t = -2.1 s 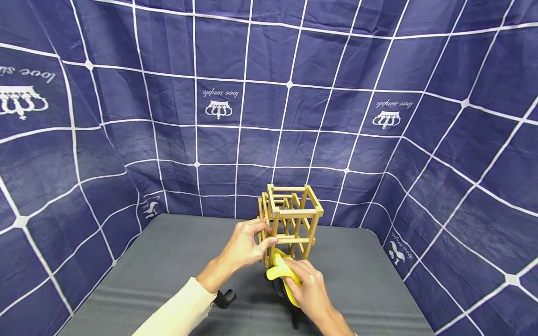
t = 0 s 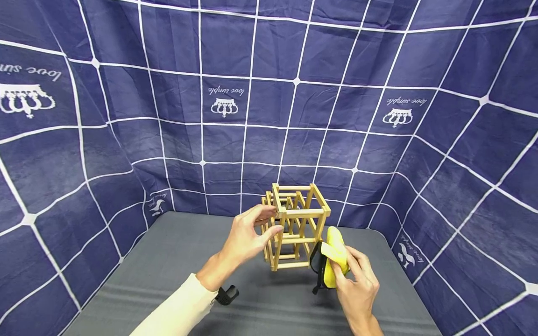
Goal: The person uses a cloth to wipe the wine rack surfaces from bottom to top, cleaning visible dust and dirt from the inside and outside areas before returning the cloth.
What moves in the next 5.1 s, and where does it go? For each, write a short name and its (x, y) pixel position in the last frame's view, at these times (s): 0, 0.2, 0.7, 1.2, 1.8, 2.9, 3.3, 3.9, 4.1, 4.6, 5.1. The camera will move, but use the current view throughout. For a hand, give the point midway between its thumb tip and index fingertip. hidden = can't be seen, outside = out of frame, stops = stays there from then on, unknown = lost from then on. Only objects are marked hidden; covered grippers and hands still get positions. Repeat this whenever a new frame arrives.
yellow and black cloth: (330, 259) (325, 249) (309, 243) (318, 241) (287, 249) (351, 238) (318, 242) (317, 247) (324, 245) (321, 217) (313, 211)
left hand: (277, 224) (278, 212) (282, 212) (282, 212) (282, 210) (282, 211) (282, 210) (283, 212) (282, 211) (280, 213) (275, 214)
right hand: (333, 254) (320, 256) (288, 246) (302, 247) (282, 232) (357, 229) (324, 227) (321, 229) (331, 229) (316, 217) (290, 221)

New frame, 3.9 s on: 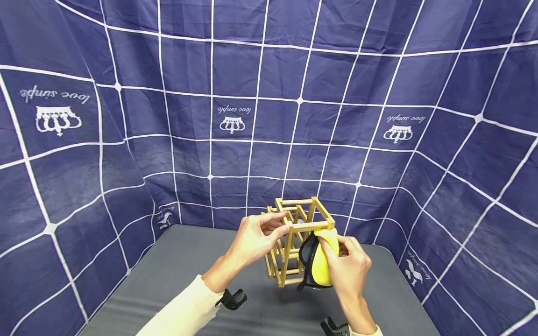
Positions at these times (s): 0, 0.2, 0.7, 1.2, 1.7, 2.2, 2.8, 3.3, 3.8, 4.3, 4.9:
wooden wine rack: (298, 241) (298, 241) (295, 241) (293, 242) (293, 243) (280, 242) stops
yellow and black cloth: (320, 258) (327, 256) (323, 227) (315, 221) (316, 229) (348, 242) (343, 263) (335, 277) (338, 274) (332, 278) (325, 285)
left hand: (286, 223) (285, 222) (284, 223) (279, 225) (276, 223) (254, 217) (272, 215) (298, 227) (282, 228) (251, 216) (248, 218)
right hand: (324, 240) (333, 240) (318, 228) (293, 231) (310, 230) (349, 233) (345, 250) (336, 263) (340, 263) (333, 263) (320, 271)

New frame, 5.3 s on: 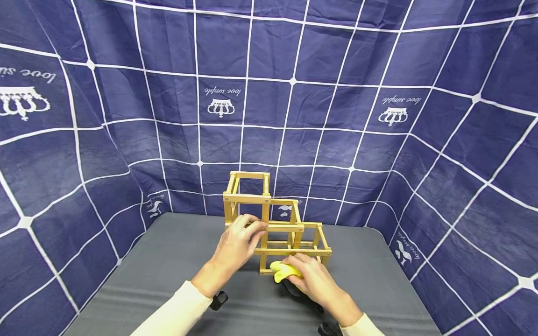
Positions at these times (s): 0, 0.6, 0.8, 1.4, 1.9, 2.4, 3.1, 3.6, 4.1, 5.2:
yellow and black cloth: (288, 276) (272, 285) (273, 291) (272, 297) (270, 297) (288, 287) (317, 281) (272, 280) (271, 274) (303, 267)
right hand: (282, 274) (262, 286) (263, 295) (259, 306) (260, 299) (283, 285) (314, 280) (268, 279) (266, 272) (301, 272)

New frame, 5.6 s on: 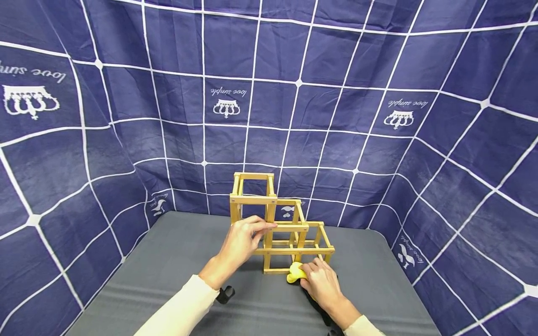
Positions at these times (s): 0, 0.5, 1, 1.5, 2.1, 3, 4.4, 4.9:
yellow and black cloth: (299, 276) (309, 272) (333, 267) (330, 270) (336, 274) (311, 268) (249, 272) (287, 267)
left hand: (269, 231) (269, 230) (268, 231) (268, 231) (257, 224) (233, 199) stops
right hand: (299, 278) (308, 271) (335, 270) (332, 270) (334, 269) (313, 257) (248, 262) (286, 263)

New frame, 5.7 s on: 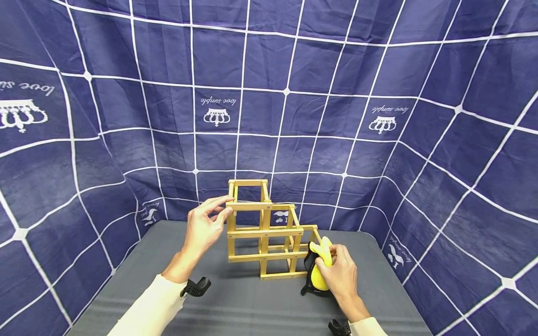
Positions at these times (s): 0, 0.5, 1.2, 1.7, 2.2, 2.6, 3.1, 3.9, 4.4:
yellow and black cloth: (319, 266) (280, 269) (238, 266) (233, 266) (281, 265) (266, 260) (271, 260) (300, 253) (300, 254)
right hand: (323, 258) (283, 264) (238, 253) (234, 252) (281, 256) (266, 248) (273, 246) (301, 239) (303, 238)

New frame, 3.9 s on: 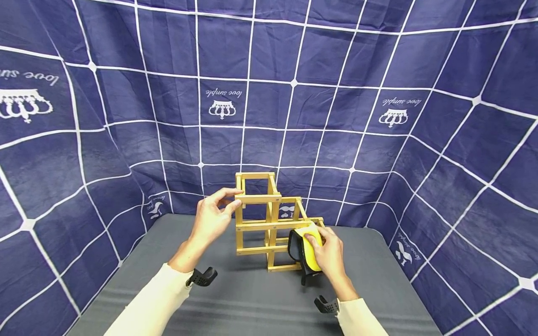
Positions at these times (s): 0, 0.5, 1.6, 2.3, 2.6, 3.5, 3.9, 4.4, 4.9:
yellow and black cloth: (306, 249) (306, 250) (246, 249) (299, 240) (312, 239) (278, 232) (279, 226) (251, 235) (243, 234)
right hand: (308, 235) (309, 234) (248, 238) (303, 232) (319, 227) (276, 216) (281, 209) (250, 219) (239, 220)

